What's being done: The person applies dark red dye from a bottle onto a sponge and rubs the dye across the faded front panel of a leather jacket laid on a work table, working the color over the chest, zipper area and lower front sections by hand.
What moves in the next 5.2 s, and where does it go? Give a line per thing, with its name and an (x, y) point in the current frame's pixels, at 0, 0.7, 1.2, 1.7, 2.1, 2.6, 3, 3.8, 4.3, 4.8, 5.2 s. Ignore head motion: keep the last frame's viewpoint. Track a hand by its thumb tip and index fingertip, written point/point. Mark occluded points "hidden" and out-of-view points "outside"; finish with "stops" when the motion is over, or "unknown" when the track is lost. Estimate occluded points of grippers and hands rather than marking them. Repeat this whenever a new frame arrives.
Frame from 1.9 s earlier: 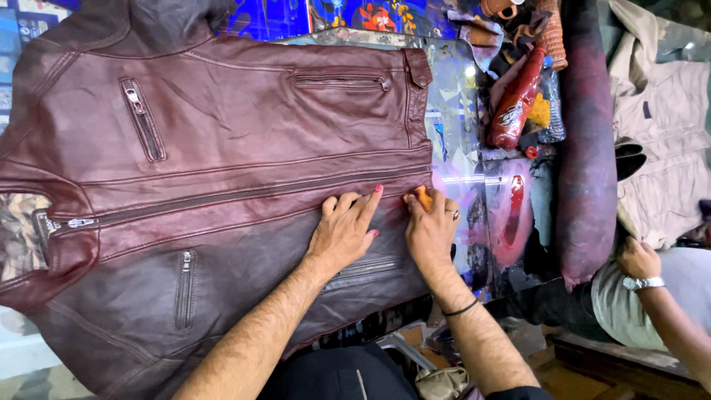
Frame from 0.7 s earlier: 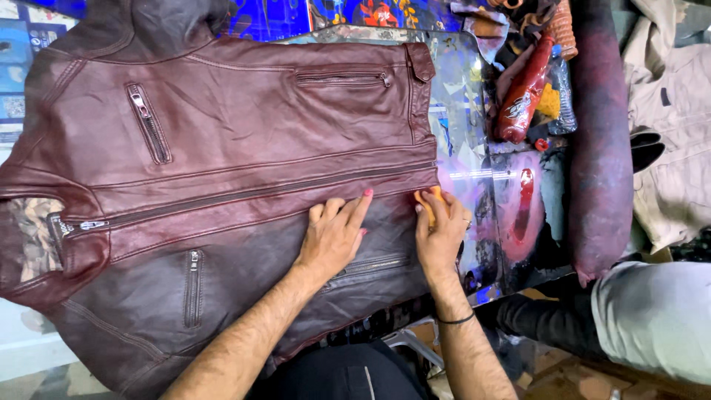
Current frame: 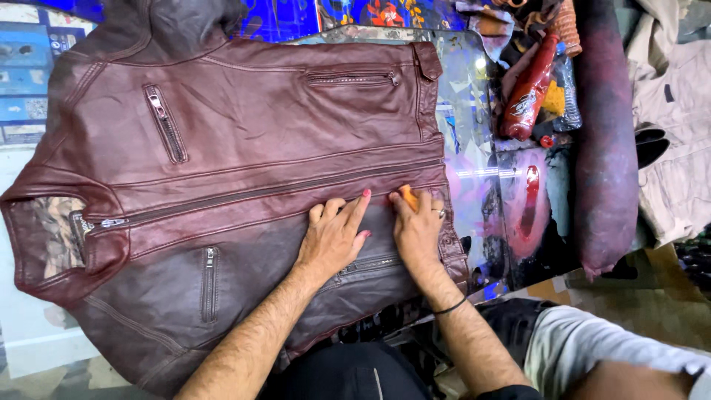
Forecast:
orange sponge stained with red dye: (408, 198) (393, 201) (451, 203) (383, 207) (402, 201) (413, 205) (376, 209) (378, 212) (356, 215) (326, 219) (356, 213)
left hand: (367, 237)/(366, 190) (362, 229)/(366, 181) (361, 231)/(366, 191) (349, 241)/(351, 192) (350, 240)/(354, 193) (348, 238)/(354, 197) (330, 245)/(328, 196) (332, 243)/(329, 197) (294, 249)/(285, 205) stops
right hand: (401, 208)/(395, 195) (406, 210)/(405, 200) (433, 208)/(441, 198) (378, 214)/(379, 206) (391, 208)/(391, 204) (409, 206)/(410, 200) (363, 215)/(365, 209) (383, 210)/(387, 207) (340, 218)/(343, 216) (326, 220)/(327, 215) (340, 221)/(340, 214)

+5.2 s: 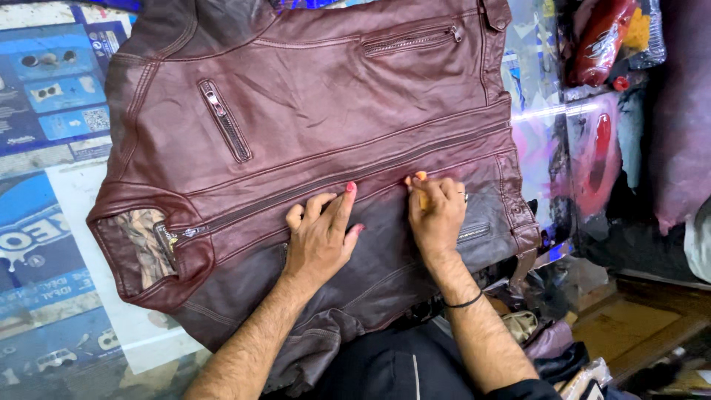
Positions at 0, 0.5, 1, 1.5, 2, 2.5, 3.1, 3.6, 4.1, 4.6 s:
orange sponge stained with red dye: (420, 186) (382, 199) (374, 200) (444, 188) (398, 189) (417, 189) (438, 190) (496, 160) (475, 158) (524, 173)
left hand: (360, 230)/(351, 185) (357, 230)/(351, 185) (357, 230)/(350, 185) (358, 228)/(350, 183) (356, 229)/(348, 183) (356, 229)/(346, 183) (345, 228)/(342, 190) (326, 222)/(320, 187) (321, 217)/(320, 186) (441, 240)/(448, 217)
right hand: (403, 194)/(403, 188) (388, 203)/(389, 196) (383, 206)/(382, 199) (434, 193)/(445, 179) (395, 198)/(392, 186) (410, 193)/(414, 184) (423, 201)/(436, 182) (474, 173)/(469, 160) (475, 170)/(473, 159) (523, 185)/(531, 168)

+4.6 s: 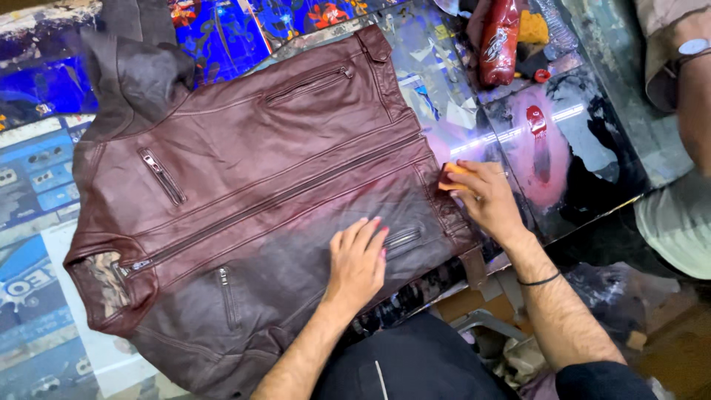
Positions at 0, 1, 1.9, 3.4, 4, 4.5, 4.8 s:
orange sponge stained with red dye: (453, 177) (413, 164) (415, 173) (436, 220) (448, 229) (462, 215) (468, 208)
left hand: (382, 252)/(383, 229) (409, 228)/(401, 207) (410, 230)/(403, 213) (425, 251)/(413, 224) (428, 255)/(424, 233) (429, 255)/(425, 232) (429, 260)/(430, 242)
right hand: (458, 188)/(457, 170) (428, 171)/(410, 167) (431, 184)/(414, 182) (447, 227)/(434, 217) (465, 234)/(448, 227) (473, 231)/(456, 221) (474, 225)/(466, 209)

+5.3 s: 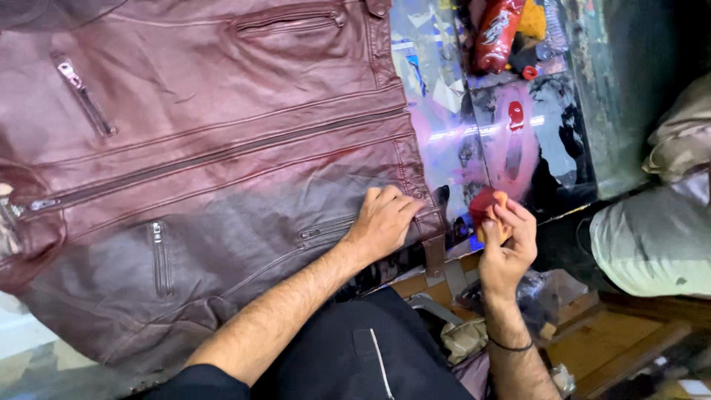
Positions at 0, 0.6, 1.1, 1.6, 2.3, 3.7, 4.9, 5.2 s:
orange sponge stained with red dye: (487, 212) (406, 267) (442, 251) (429, 232) (450, 230) (398, 209) (420, 137) (451, 159)
left hand: (407, 221)/(420, 203) (422, 217)/(438, 202) (428, 217)/(441, 202) (429, 216)/(445, 198) (428, 215)/(442, 202) (371, 236)/(376, 221) (359, 234)/(362, 221) (281, 236)/(267, 203)
right hand: (488, 222)/(495, 210) (422, 272)/(421, 256) (447, 259)/(451, 245) (437, 243)/(426, 231) (458, 244)/(454, 234) (420, 221)/(406, 208) (423, 151)/(428, 137) (458, 146)/(466, 129)

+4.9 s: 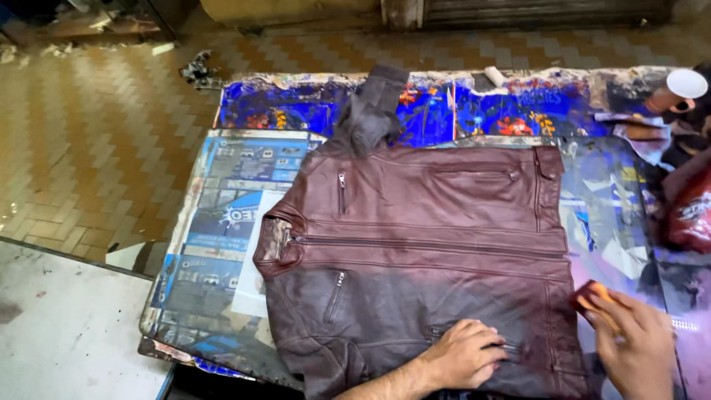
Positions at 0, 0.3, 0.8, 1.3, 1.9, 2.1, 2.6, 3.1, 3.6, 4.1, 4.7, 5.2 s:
orange sponge stained with red dye: (590, 298) (632, 336) outside outside outside outside (671, 386) (526, 323) (533, 298) (538, 314) (504, 303) (515, 313)
left hand: (493, 368)/(500, 356) (420, 333)/(419, 301) (394, 344)/(392, 308) (395, 344)/(390, 313) (403, 338)/(401, 304) (406, 337)/(404, 303) (462, 335)/(466, 311) (484, 351)/(480, 292) stops
right hand: (592, 314)/(600, 301) (648, 326)/(662, 310) outside outside outside outside outside/(707, 385) (527, 335)/(521, 321) (530, 314)/(525, 301) (537, 334)/(527, 319) (517, 320)/(510, 305) (531, 330)/(523, 314)

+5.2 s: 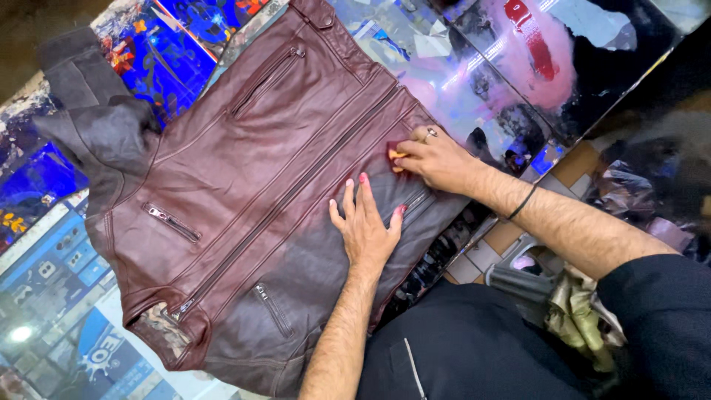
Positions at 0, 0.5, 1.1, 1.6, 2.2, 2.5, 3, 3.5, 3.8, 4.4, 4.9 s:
orange sponge stained with red dye: (397, 157) (389, 144) (423, 172) (408, 166) (439, 164) (443, 157) (424, 175) (443, 146) (439, 157) (440, 152) (435, 160)
left hand: (402, 209)/(362, 175) (401, 209)/(363, 175) (422, 206)/(399, 177) (422, 213)/(392, 183) (426, 219)/(418, 216) (445, 209)/(434, 201) (447, 206)/(411, 184) (449, 208)/(430, 186) (455, 216)/(448, 193) (457, 217)/(450, 199) (448, 215)/(438, 196)
right hand: (416, 157)/(401, 151) (404, 146)/(395, 142) (448, 165)/(427, 161) (433, 161)/(415, 162) (457, 160)/(439, 159) (462, 159)/(447, 157) (447, 167)/(430, 175) (458, 152)/(443, 155) (457, 167)/(438, 171) (459, 163)/(438, 167) (453, 148)/(434, 154)

